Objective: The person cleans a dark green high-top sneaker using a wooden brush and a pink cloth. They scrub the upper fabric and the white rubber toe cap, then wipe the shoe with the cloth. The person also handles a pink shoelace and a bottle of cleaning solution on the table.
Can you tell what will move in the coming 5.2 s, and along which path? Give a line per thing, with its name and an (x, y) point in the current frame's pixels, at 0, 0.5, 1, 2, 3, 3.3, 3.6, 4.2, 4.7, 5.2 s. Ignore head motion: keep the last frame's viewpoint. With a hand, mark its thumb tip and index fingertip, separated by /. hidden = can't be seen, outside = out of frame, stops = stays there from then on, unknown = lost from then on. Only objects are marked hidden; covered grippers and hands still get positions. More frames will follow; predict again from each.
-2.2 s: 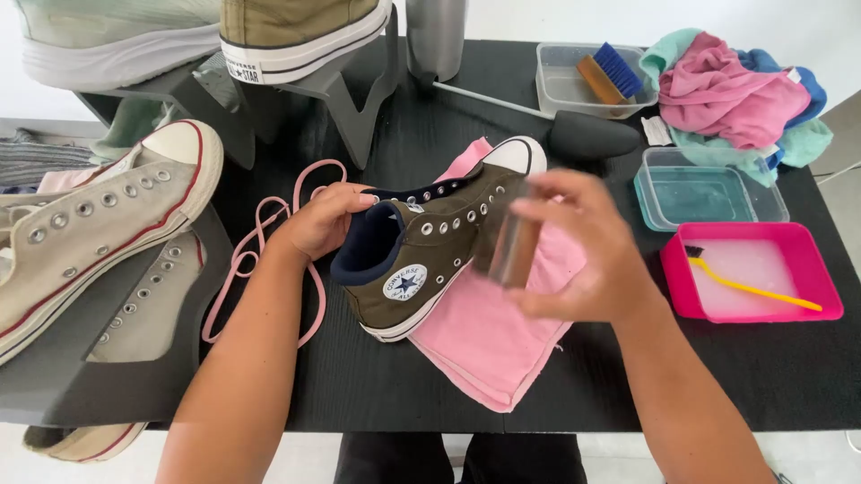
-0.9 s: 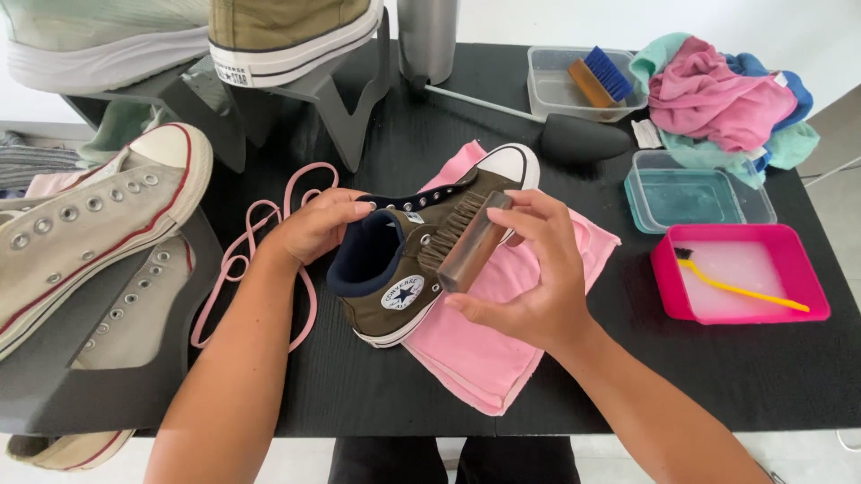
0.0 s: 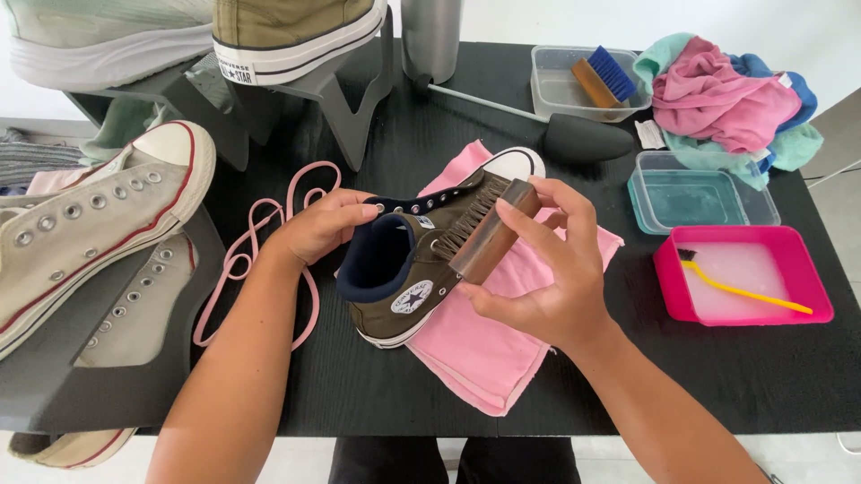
dark green high-top sneaker: (428, 253) (431, 250) (430, 251) (433, 249) (435, 249) (437, 250) (439, 250) (443, 256) (475, 265) (482, 276)
wooden brush with brown bristles: (490, 230) (498, 225) (499, 226) (512, 217) (527, 210) (544, 201) (564, 185) (532, 207) (543, 191) (534, 220)
left hand: (379, 212)/(392, 230) (378, 212)/(391, 227) (378, 211)/(388, 229) (378, 211)/(385, 231) (378, 212)/(388, 231) (380, 214)/(393, 228) (383, 213)/(395, 232) (408, 226)/(386, 232) (468, 329)/(480, 294) (476, 369)/(492, 318)
right hand: (460, 281)/(501, 211) (466, 269)/(511, 198) (473, 279)/(502, 207) (491, 269)/(515, 193) (505, 256)/(532, 183) (520, 235)/(548, 172) (526, 216)/(561, 162) (516, 245)/(539, 175) (526, 225)/(553, 161) (523, 262)/(527, 196)

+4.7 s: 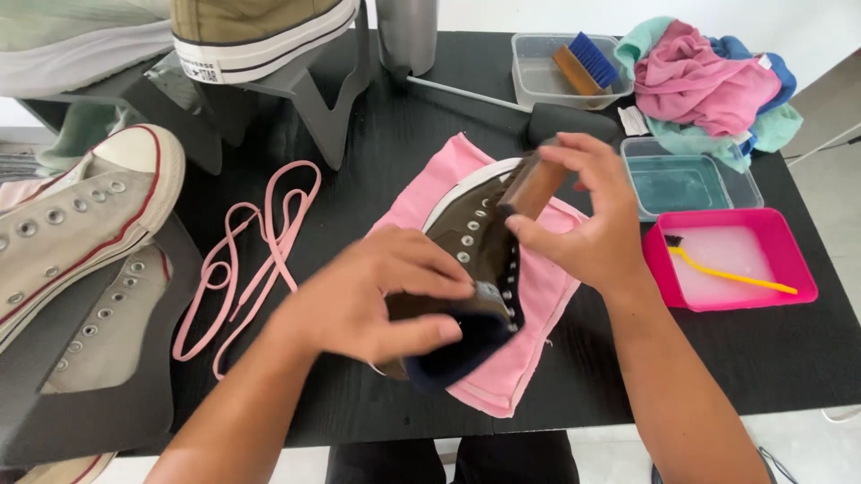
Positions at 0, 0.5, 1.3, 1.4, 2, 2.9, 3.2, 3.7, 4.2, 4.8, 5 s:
dark green high-top sneaker: (464, 266) (473, 278) (487, 297) (484, 298) (467, 285) (445, 276) stops
wooden brush with brown bristles: (531, 186) (523, 216) (533, 305) (537, 303) (533, 264) (520, 234) (525, 191) (510, 206) (519, 191) (530, 207) (523, 249)
left hand: (460, 334)/(471, 297) (470, 376)/(484, 321) (468, 389)/(464, 347) (466, 385)/(460, 346) (440, 329)/(431, 315) (425, 292)/(394, 299) (429, 283)/(397, 288) (414, 251)/(386, 273) (376, 213)/(407, 179) (370, 204)/(392, 163) (397, 215)/(391, 166)
right hand: (514, 221)/(540, 154) (513, 259)/(515, 191) (546, 375)/(516, 286) (555, 373)/(519, 282) (540, 324)/(518, 237) (518, 277)/(512, 202) (502, 236)/(526, 170) (495, 247)/(510, 173) (496, 223)/(529, 161) (532, 260)/(532, 193) (532, 305)/(516, 239)

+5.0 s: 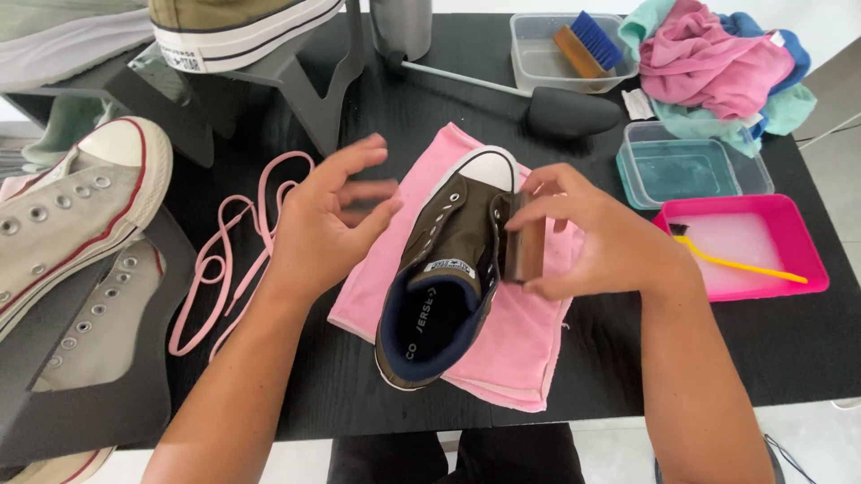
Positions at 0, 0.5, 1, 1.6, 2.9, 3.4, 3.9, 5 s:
dark green high-top sneaker: (445, 265) (445, 265) (418, 260) (406, 236) (430, 213) stops
wooden brush with brown bristles: (522, 239) (527, 195) (525, 174) (457, 235) (451, 251) (431, 288) (455, 244) (480, 205)
left hand: (391, 206)/(384, 155) (407, 296)/(419, 187) (343, 280)/(393, 232) (338, 236)/(365, 228) (361, 217)/(389, 215) (365, 216)/(396, 205) (368, 216)/(385, 221) (380, 228)/(388, 224)
right hand: (531, 297)/(515, 230) (515, 243)/(524, 183) (506, 230)/(543, 151) (441, 291)/(461, 213) (445, 316)/(468, 212) (439, 355)/(449, 269) (460, 317)/(479, 215) (473, 264)/(497, 189)

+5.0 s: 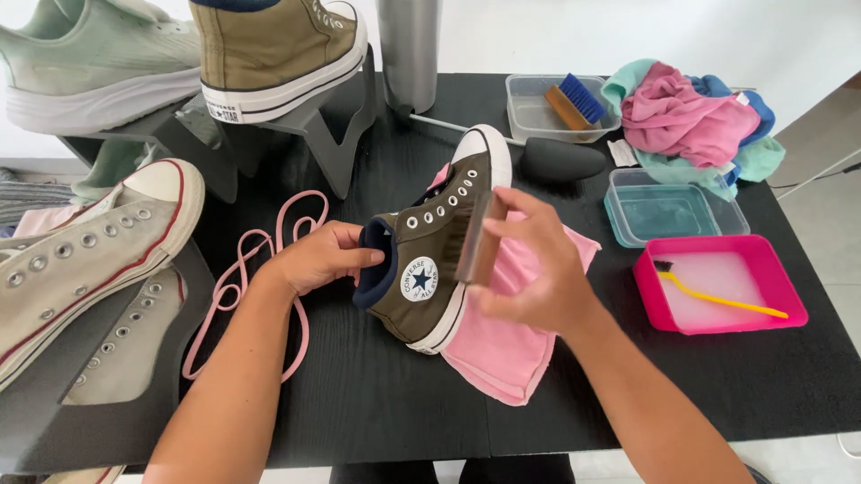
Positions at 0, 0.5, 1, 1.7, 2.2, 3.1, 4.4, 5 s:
dark green high-top sneaker: (433, 245) (429, 265) (430, 278) (421, 282) (435, 269) (433, 275) (426, 263) (424, 265)
wooden brush with brown bristles: (476, 238) (473, 268) (516, 199) (452, 264) (401, 380) (456, 285) (440, 342) (487, 258)
left hand: (385, 259)/(393, 256) (399, 291)/(399, 286) (395, 303)/(385, 302) (392, 302)/(390, 294) (380, 297)/(390, 292) (385, 286)/(389, 285) (379, 285)/(395, 276) (384, 283)/(403, 273)
right hand: (470, 291)/(491, 224) (471, 328)/(480, 242) (500, 239)/(538, 179) (434, 330)/(472, 234) (395, 437)/(401, 390) (430, 348)/(475, 268) (435, 407)/(430, 289) (475, 303)/(492, 214)

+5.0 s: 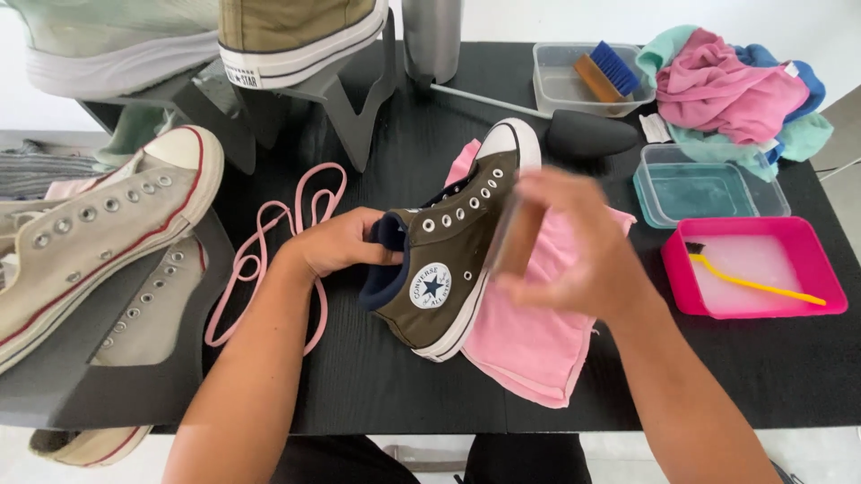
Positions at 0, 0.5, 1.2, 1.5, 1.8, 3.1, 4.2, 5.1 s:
dark green high-top sneaker: (447, 242) (455, 248) (461, 236) (527, 162) (513, 236) (513, 260) (545, 140) (484, 105)
wooden brush with brown bristles: (515, 235) (555, 177) (632, 151) (649, 143) (683, 137) (670, 143) (683, 141) (584, 37)
left hand: (406, 259)/(424, 249) (415, 269)/(422, 248) (428, 186)/(425, 203) (488, 104)/(478, 146) (485, 187)/(472, 212) (512, 251)/(516, 254) (535, 95)/(538, 94) (451, 68)/(476, 87)
right hand: (500, 282)/(523, 188) (543, 207)/(602, 136) (630, 169)/(700, 123) (645, 154)/(717, 116) (686, 147)/(758, 113) (664, 151)/(753, 112) (672, 182)/(718, 116) (551, 137)/(564, 42)

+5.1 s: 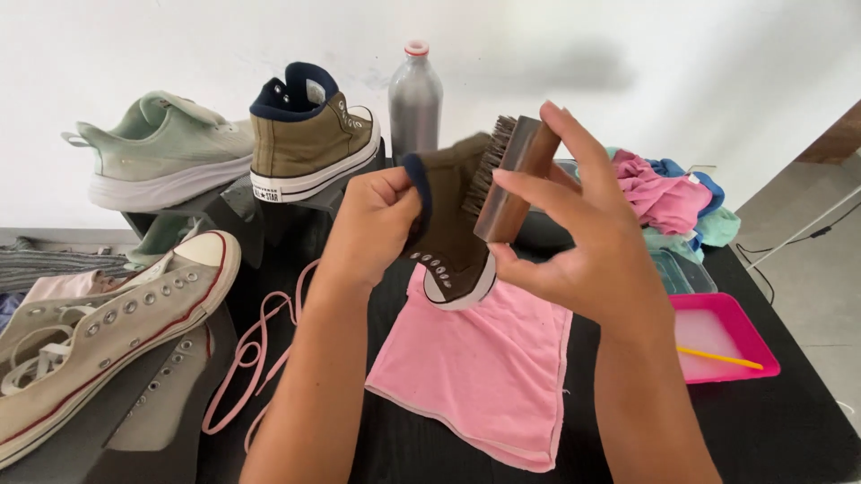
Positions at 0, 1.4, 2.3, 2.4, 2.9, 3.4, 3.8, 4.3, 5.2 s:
dark green high-top sneaker: (451, 215) (461, 194) (437, 190) (426, 186) (456, 195) (445, 186) (463, 186) (465, 187) (509, 201)
wooden brush with brown bristles: (509, 179) (509, 189) (473, 216) (463, 230) (497, 165) (474, 199) (485, 202) (493, 186) (551, 167)
left hand: (426, 191)/(444, 204) (429, 155)/(436, 199) (394, 152)/(390, 193) (370, 159)/(393, 181) (412, 151)/(423, 193) (367, 144)/(431, 138) (387, 150)/(460, 129) (382, 154)/(464, 129) (449, 180)/(521, 157)
right hand: (497, 238)/(496, 183) (504, 225)/(508, 177) (459, 248)/(489, 192) (448, 261)/(473, 201) (494, 202)/(530, 137) (479, 232)/(495, 158) (481, 239)/(492, 175) (491, 222)/(511, 149) (548, 204)/(560, 153)

